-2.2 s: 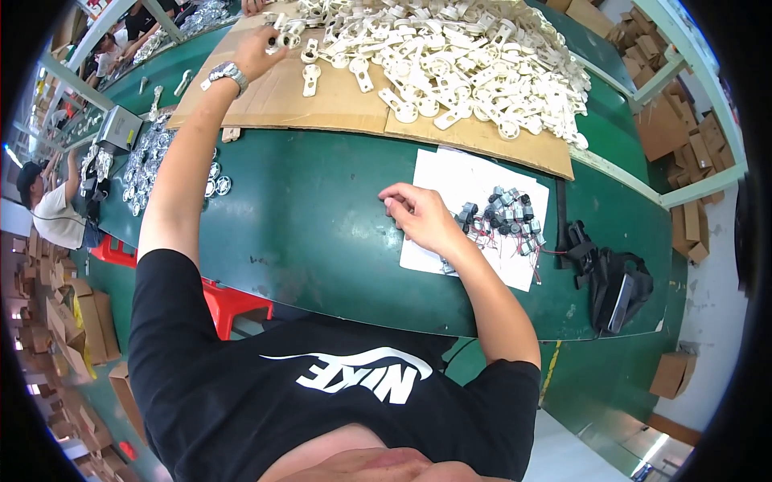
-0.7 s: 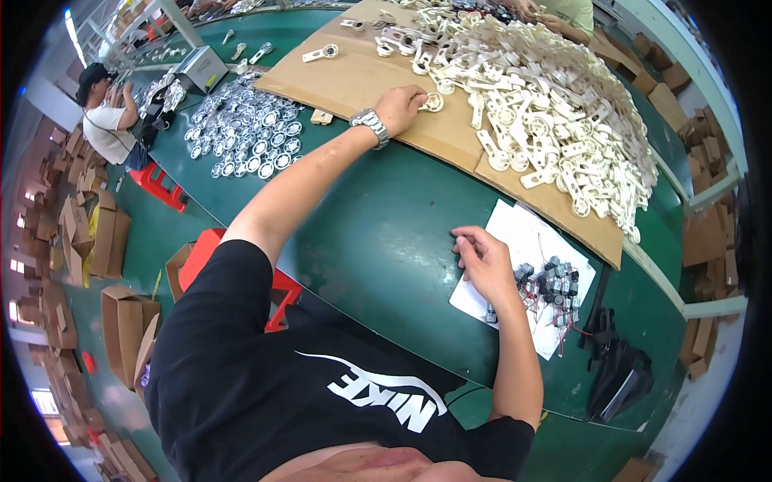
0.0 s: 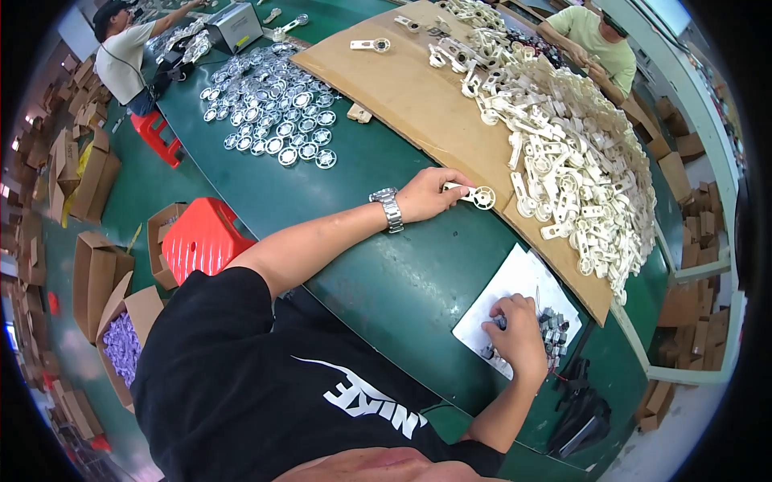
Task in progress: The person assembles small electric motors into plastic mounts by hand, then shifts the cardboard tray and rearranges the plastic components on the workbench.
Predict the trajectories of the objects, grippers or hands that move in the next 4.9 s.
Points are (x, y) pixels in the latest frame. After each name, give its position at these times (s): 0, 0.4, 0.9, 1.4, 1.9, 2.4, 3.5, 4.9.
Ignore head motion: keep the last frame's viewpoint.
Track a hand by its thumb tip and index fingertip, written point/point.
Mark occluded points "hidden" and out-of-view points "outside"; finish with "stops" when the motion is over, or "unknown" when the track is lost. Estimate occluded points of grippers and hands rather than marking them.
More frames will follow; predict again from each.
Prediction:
white plastic motor mount: (472, 194) (472, 197) (472, 199) (481, 220) (481, 238) (478, 229) (478, 255) (478, 260)
small wired electric motor: (499, 322) (509, 320) (513, 296) (519, 267) (526, 273) (517, 273) (488, 268) (487, 270)
left hand: (466, 191)/(470, 189) (468, 194)/(470, 192) (468, 195)/(471, 192) (471, 225)/(474, 219) (470, 240)/(467, 234) (478, 207)/(463, 223) (483, 246)/(465, 253) (484, 253)/(469, 259)
right hand: (488, 332)/(496, 315) (503, 324)/(512, 313) (507, 296)/(513, 287) (512, 275)/(525, 265) (517, 279)/(534, 267) (510, 276)/(521, 269) (481, 278)/(496, 267) (480, 278)/(494, 270)

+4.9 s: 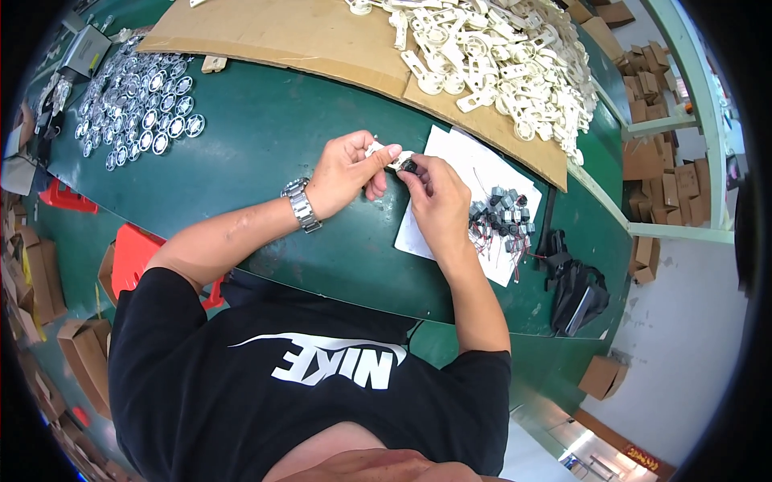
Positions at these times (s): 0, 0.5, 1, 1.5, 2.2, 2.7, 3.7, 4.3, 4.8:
white plastic motor mount: (393, 158) (395, 159) (400, 166) (398, 169) (394, 158) (380, 91) hidden hidden hidden
small wired electric motor: (409, 166) (410, 167) (414, 174) (411, 175) (405, 167) (394, 97) hidden hidden hidden
bunch of white plastic mounts: hidden hidden hidden hidden hidden hidden (444, 57) (422, 110) (393, 137)
left hand: (396, 149)/(382, 161) (392, 145)/(382, 161) (398, 157)/(382, 170) (398, 160)/(386, 174) (391, 142)/(382, 159) (369, 86)/(366, 89) (477, 63)/(466, 22) (418, 90)/(422, 69) (345, 85)/(358, 89)
right hand: (404, 177)/(417, 164) (403, 179)/(403, 153) (407, 180)/(408, 161) (404, 175)/(397, 163) (398, 172)/(394, 159) (394, 165)/(386, 153) (390, 170)/(376, 167) stops

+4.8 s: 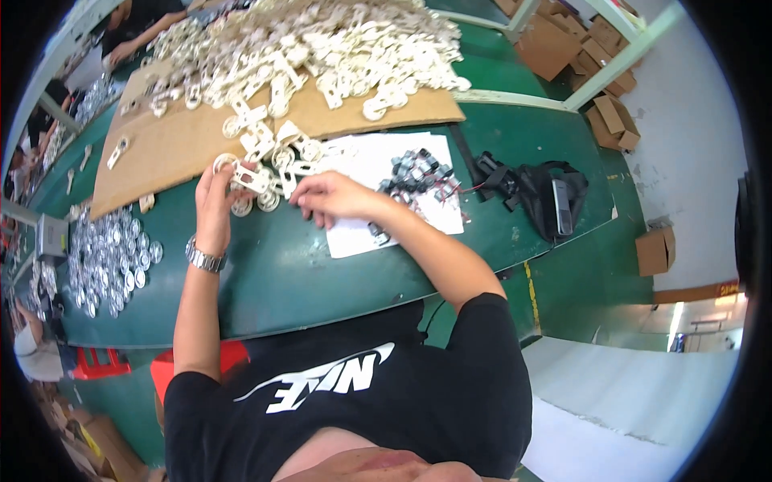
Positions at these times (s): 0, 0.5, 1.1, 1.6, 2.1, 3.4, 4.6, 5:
white plastic motor mount: (242, 175) (235, 178) (247, 178) (251, 175) (246, 135) (265, 127) (276, 138) (275, 138)
small wired electric motor: hidden hidden (387, 194) (406, 174) (352, 118) (293, 123) hidden (292, 136)
left hand: (226, 165)/(239, 162) (234, 175)/(242, 177) (255, 183)/(257, 165) (258, 184)/(254, 166) (243, 152)/(240, 128) (254, 144)/(260, 111) (267, 155)/(272, 126) (269, 152)/(265, 120)
right hand: (300, 202)/(293, 205) (376, 197)/(369, 189) (396, 199)/(389, 184) (405, 169)/(407, 171) (350, 127)/(353, 110) (284, 137)/(289, 112) (324, 148)/(315, 134) (303, 143)/(294, 129)

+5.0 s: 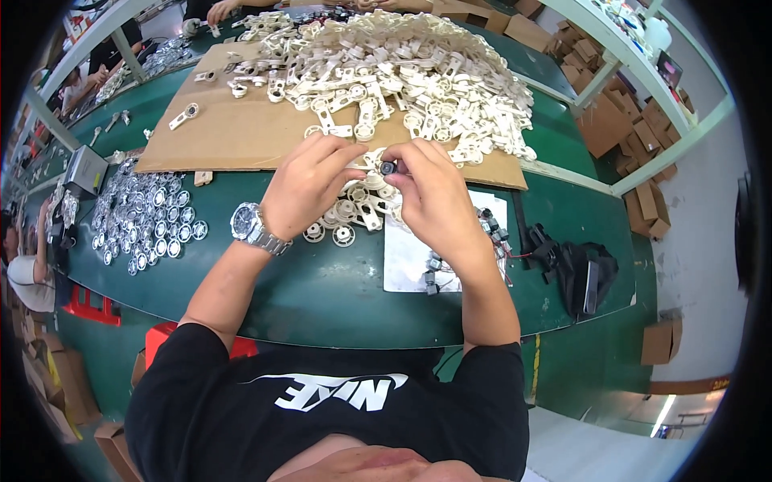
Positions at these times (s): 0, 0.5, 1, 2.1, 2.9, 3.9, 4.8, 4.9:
right hand: (396, 177)/(394, 163) (391, 171)/(402, 159) (391, 173)/(394, 156) (391, 169)/(391, 149) (386, 175)/(384, 145) (380, 179)/(368, 155) (386, 173)/(377, 157) (386, 166)/(381, 150)

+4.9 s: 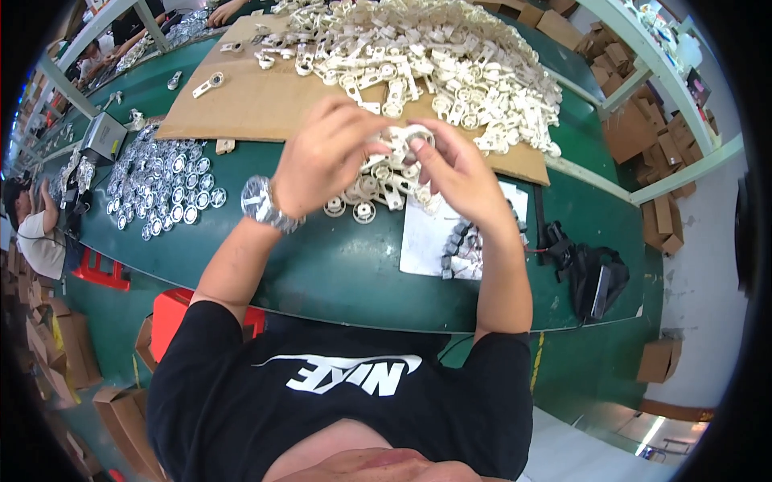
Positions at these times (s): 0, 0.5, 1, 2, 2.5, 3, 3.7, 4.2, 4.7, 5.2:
white plastic motor mount: (401, 140) (333, 108) (276, 86) stops
white plastic motor mount: hidden (366, 135) (363, 136) (369, 139) (375, 137) (398, 145) (411, 146) (394, 143) (403, 154) (397, 154)
small wired electric motor: hidden hidden hidden (487, 181) (422, 161) (428, 164) (457, 147) (431, 161) (429, 145) (406, 157)
left hand: (376, 145)/(386, 120) (326, 94)/(313, 79) (367, 151)/(344, 156) (379, 148)/(374, 125) (373, 151)/(375, 128) (378, 160)/(384, 137) (369, 157)/(371, 131) (374, 159)/(376, 134) (380, 171)/(384, 146) (376, 168)/(381, 143)
right hand: (412, 147)/(408, 130) (447, 144)/(445, 134) (469, 155)/(468, 150) (479, 186)/(480, 164) (421, 166)/(420, 153) (431, 171)/(429, 158) (447, 155)/(456, 135) (429, 171)/(432, 151) (424, 153)/(431, 137) (407, 161)/(410, 151)

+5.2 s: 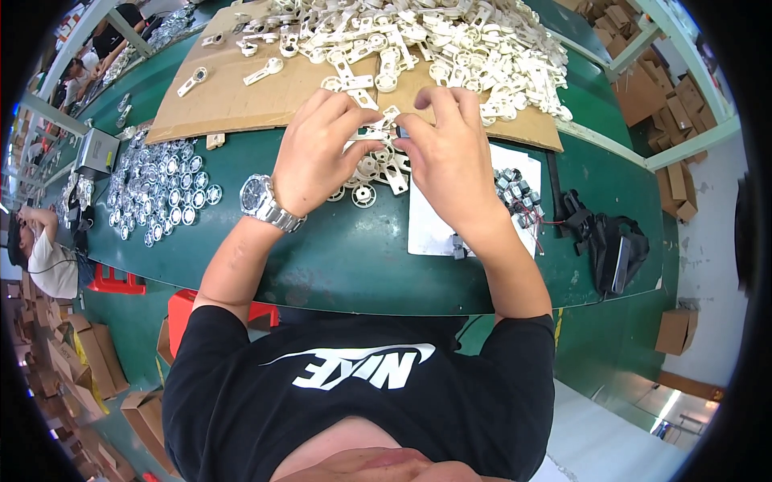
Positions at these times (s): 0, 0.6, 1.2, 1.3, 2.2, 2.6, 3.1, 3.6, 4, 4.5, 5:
left hand: (373, 146)/(376, 118) (373, 145)/(373, 122) (371, 146)/(382, 121) (373, 147)/(385, 121) (372, 153)/(385, 120) (373, 156)/(387, 123) (372, 153)/(384, 124) (293, 112)/(288, 103) (271, 69)/(257, 48) (339, 200)/(334, 169) (343, 193)/(343, 167)
right hand: (406, 136)/(408, 125) (411, 146)/(402, 130) (390, 149)/(384, 121) (392, 147)/(381, 121) (392, 146)/(382, 128) (395, 147)/(378, 136) (394, 135)/(383, 127) (413, 151)/(406, 137) (422, 161)/(414, 145) (485, 185)/(476, 155) (486, 213)/(473, 193)

